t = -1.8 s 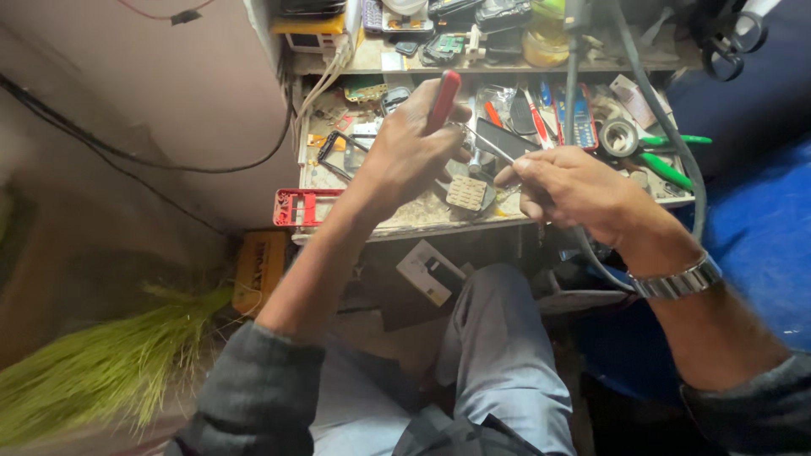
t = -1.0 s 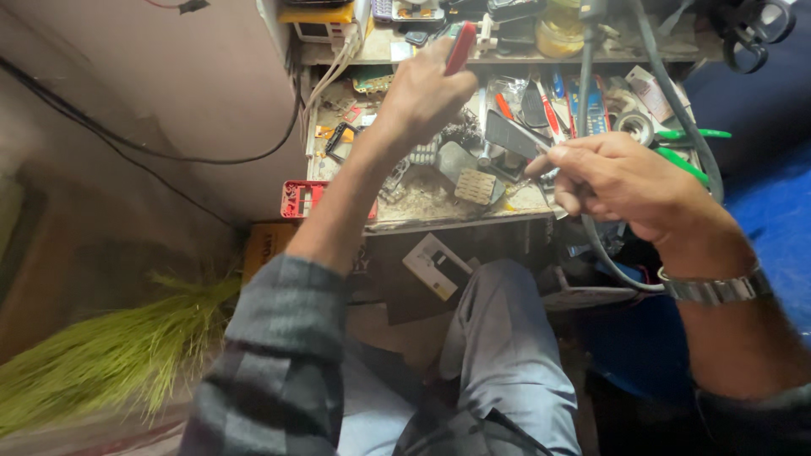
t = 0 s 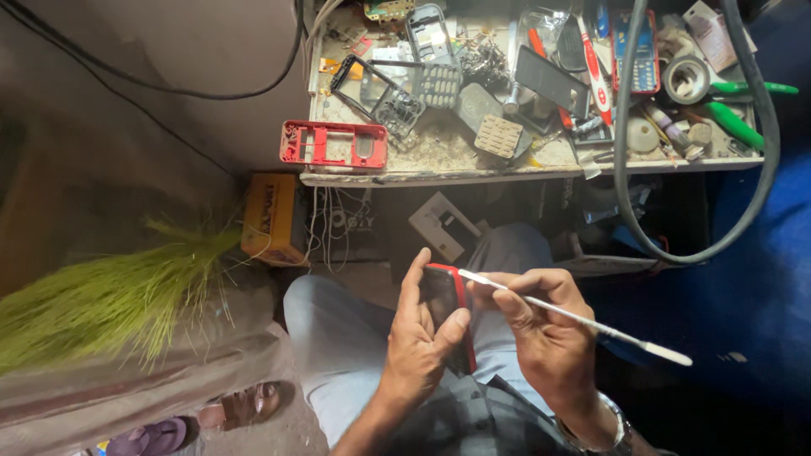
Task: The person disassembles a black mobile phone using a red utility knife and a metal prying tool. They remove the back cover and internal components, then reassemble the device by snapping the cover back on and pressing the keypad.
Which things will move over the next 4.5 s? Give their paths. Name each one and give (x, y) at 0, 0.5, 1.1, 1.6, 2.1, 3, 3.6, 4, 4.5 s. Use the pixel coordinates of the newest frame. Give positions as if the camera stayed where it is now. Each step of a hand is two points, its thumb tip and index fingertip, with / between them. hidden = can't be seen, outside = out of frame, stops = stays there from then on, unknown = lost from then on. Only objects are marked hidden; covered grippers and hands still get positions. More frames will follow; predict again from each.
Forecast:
red phone body: (457, 317) (444, 319) (436, 316) (439, 314) (437, 311) (433, 300) (436, 286) (453, 326) (446, 340)
black phone front cover with keypad: (445, 313) (436, 318) (429, 315) (431, 312) (430, 309) (426, 300) (430, 293) (453, 328) (446, 343)
metal prying tool: (574, 317) (563, 334) (545, 333) (533, 367) (546, 355) (538, 382) (515, 364) (560, 314) (607, 331)
left hand: (465, 314)/(424, 252) (461, 315)/(420, 255) (452, 310)/(412, 257) (448, 291)/(421, 257) (451, 293)/(422, 259) (440, 274)/(411, 249) (417, 268)/(399, 252) (460, 361)/(459, 281) (464, 371)/(457, 309)
right hand: (503, 295)/(510, 284) (489, 305)/(481, 288) (468, 309)/(464, 296) (464, 324)/(464, 307) (472, 337)/(468, 326) (469, 357)/(470, 344) (472, 328)/(473, 299) (490, 324)/(472, 309) (531, 325)/(509, 310)

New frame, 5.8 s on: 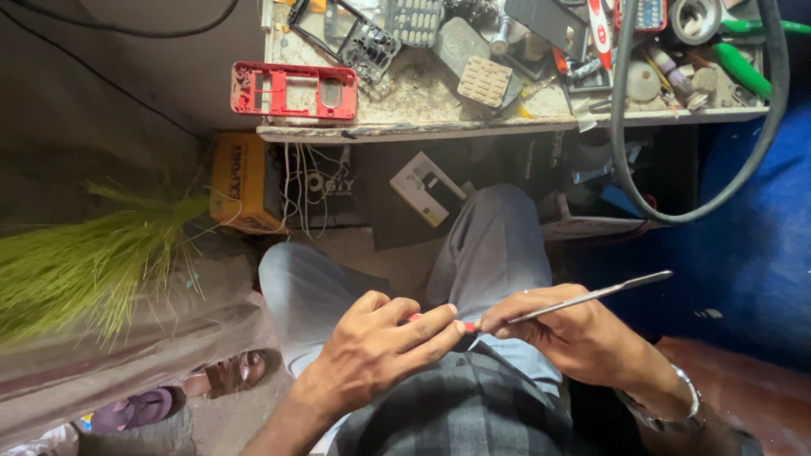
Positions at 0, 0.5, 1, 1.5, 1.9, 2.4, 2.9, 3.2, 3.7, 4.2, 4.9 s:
red phone body: (437, 329) (443, 331) (449, 339) (456, 351) (458, 360) (444, 341) (442, 339) (444, 342) (450, 347) (450, 350) (445, 344)
black phone front cover with keypad: hidden hidden (450, 345) (458, 357) (458, 366) (443, 343) (441, 342) (443, 344) (449, 350) (448, 354) (442, 346)
metal prying tool: (575, 300) (559, 318) (577, 302) (577, 315) (576, 332) (560, 321) (582, 314) (578, 303) (575, 310) (558, 299) (595, 316)
left hand: (431, 353)/(460, 322) (433, 350)/(467, 323) (445, 366)/(459, 323) (462, 377)/(462, 334) (463, 383)/(460, 340) (466, 355)/(438, 307) (473, 363)/(445, 299) (473, 364)/(450, 303) (468, 362)/(456, 310) (469, 367)/(457, 314) (475, 372)/(456, 305)
right hand: (499, 333)/(489, 323) (493, 339)/(483, 328) (500, 329)/(489, 329) (511, 336)/(502, 342) (507, 343)/(500, 347) (492, 346)/(482, 349) (508, 327)/(488, 324) (504, 328)/(486, 327) (494, 338)/(484, 328) (495, 339)/(491, 341) (505, 333)/(493, 327)

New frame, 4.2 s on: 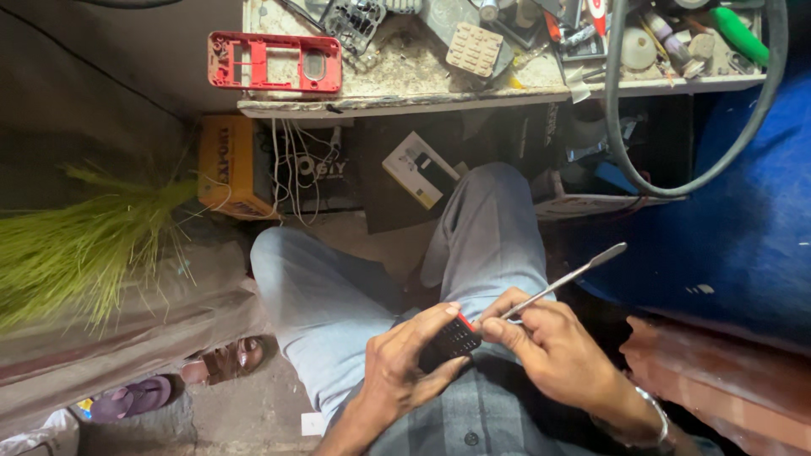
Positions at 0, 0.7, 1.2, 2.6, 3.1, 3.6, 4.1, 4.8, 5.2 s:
red phone body: (444, 342) (438, 336) (436, 305) (454, 294) (452, 286) (452, 295) (458, 305) (454, 307) (453, 316)
black phone front cover with keypad: (442, 346) (436, 339) (426, 304) (454, 296) (445, 283) (447, 295) (456, 306) (452, 310) (451, 319)
metal prying tool: (553, 288) (590, 304) (570, 310) (561, 289) (592, 315) (584, 319) (612, 314) (598, 331) (599, 298)
left hand: (464, 359)/(450, 306) (470, 363)/(448, 297) (431, 290)/(414, 248) (463, 319)/(446, 252) (450, 297)/(453, 261) (468, 318)/(448, 255) (480, 328)/(449, 260) (480, 319)/(444, 259) (474, 329)/(450, 269)
right hand: (490, 330)/(485, 332) (499, 323)/(487, 317) (488, 320)/(479, 310) (496, 286)/(476, 277) (524, 296)/(508, 273) (508, 298)/(501, 279) (528, 295)/(526, 281) (510, 306)/(512, 292) (511, 307)/(503, 302)

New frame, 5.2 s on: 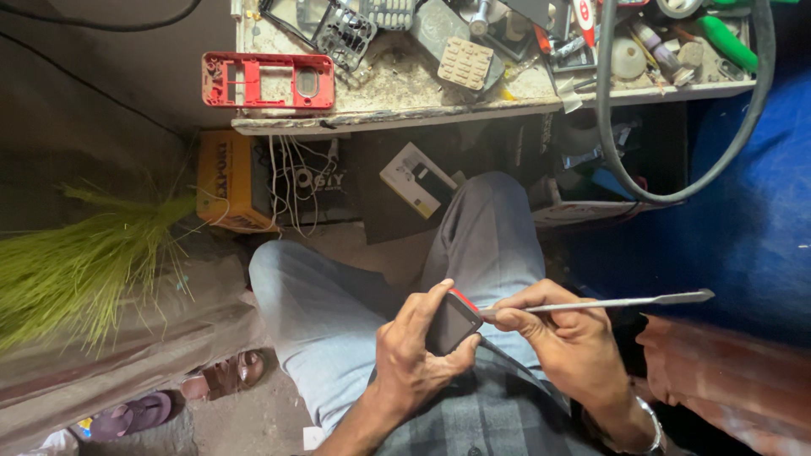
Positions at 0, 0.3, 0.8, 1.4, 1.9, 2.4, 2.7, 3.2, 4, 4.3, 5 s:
red phone body: (449, 324) (449, 326) (451, 333) (453, 334) (448, 331) (438, 276) (432, 281) (445, 296) (441, 300) (441, 299) (444, 308)
black phone front cover with keypad: (447, 327) (448, 328) (450, 336) (450, 337) (446, 333) (428, 284) (420, 282) (436, 296) (433, 299) (433, 299) (432, 308)
metal prying tool: (596, 304) (585, 294) (587, 347) (582, 325) (553, 305) (520, 349) (510, 355) (559, 329) (552, 350) (554, 356) (538, 359)
left hand: (470, 336)/(445, 277) (471, 341)/(447, 280) (475, 348)/(450, 285) (476, 352)/(450, 292) (469, 357)/(455, 291) (446, 294)/(394, 238) (452, 308)/(390, 232) (468, 324)/(411, 241) (469, 329)/(406, 249) (464, 332)/(405, 250) (459, 334)/(411, 257)
right hand: (507, 315)/(499, 309) (509, 313)/(504, 309) (493, 328)/(494, 315) (505, 305)/(484, 294) (485, 311)/(461, 299) (472, 324)/(473, 290) (475, 330)/(469, 295) (483, 318)/(477, 294) (463, 313)/(467, 295) (460, 316)/(465, 298) (480, 312)/(480, 291)

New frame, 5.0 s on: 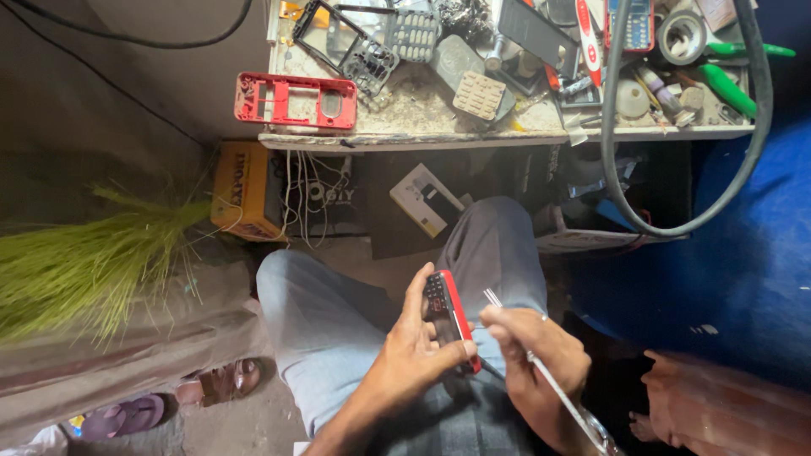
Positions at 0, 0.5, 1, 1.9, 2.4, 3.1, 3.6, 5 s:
red phone body: (455, 320) (441, 312) (446, 310) (447, 313) (445, 312) (449, 306) (594, 241) (669, 7)
black phone front cover with keypad: (444, 319) (428, 310) (431, 307) (433, 309) (427, 310) (407, 312) (410, 312) (411, 299)
metal prying tool: (547, 376) (520, 367) (519, 364) (513, 376) (518, 370) (532, 377) (676, 350) (727, 78)
left hand: (469, 346)/(426, 267) (448, 322)/(407, 263) (453, 320)/(415, 257) (443, 315)/(417, 257) (433, 311)/(412, 255) (401, 305)/(393, 256) (399, 310)/(422, 269) (391, 284)/(406, 273)
right hand: (493, 326)/(493, 305) (457, 355)/(449, 310) (458, 352)/(449, 306) (450, 357)/(441, 309) (457, 352)/(442, 305) (463, 348)/(450, 297) (614, 281)/(592, 237) (729, 45)/(727, 40)

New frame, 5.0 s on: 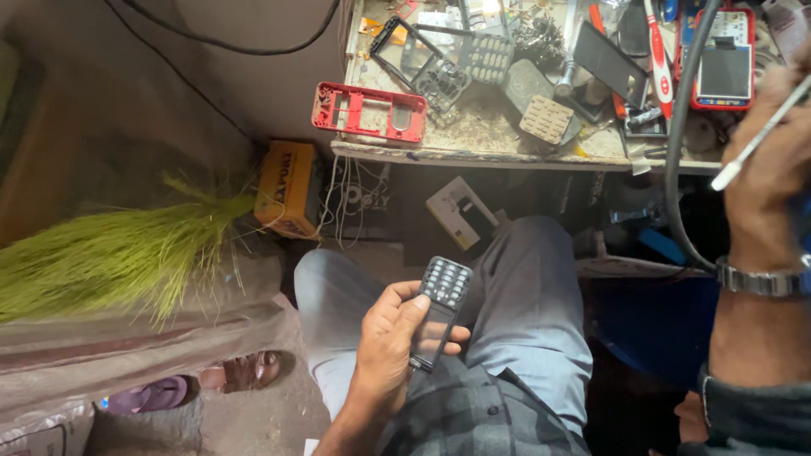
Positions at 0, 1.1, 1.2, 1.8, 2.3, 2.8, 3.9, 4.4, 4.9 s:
black phone front cover with keypad: (437, 313) (423, 316) (426, 317) (428, 318) (431, 311) (434, 309) (408, 315) (428, 306) (431, 293)
metal prying tool: (768, 127) (631, 60) (657, 74) (657, 74) (657, 74) (657, 74) (657, 74) (657, 74) hidden
small white screwdriver: (568, 46) (568, 46) (568, 46) (593, 70) (533, 234) (479, 302) (678, 10) (571, 42) hidden
left hand: (419, 297)/(433, 288) (412, 304)/(418, 294) (413, 306)/(421, 295) (414, 307)/(422, 296) (421, 299)/(426, 286) (426, 299)/(428, 285) (395, 305)/(401, 294) (414, 294)/(416, 282) (421, 283)/(422, 271)
right hand: (765, 90)/(763, 84) (603, 91)/(619, 57) (580, 100)/(569, 70) (580, 78)/(598, 56) (557, 234)/(581, 214) (489, 309)/(498, 291) outside/(635, 37) (583, 39)/(582, 27) (584, 72)/(575, 22)

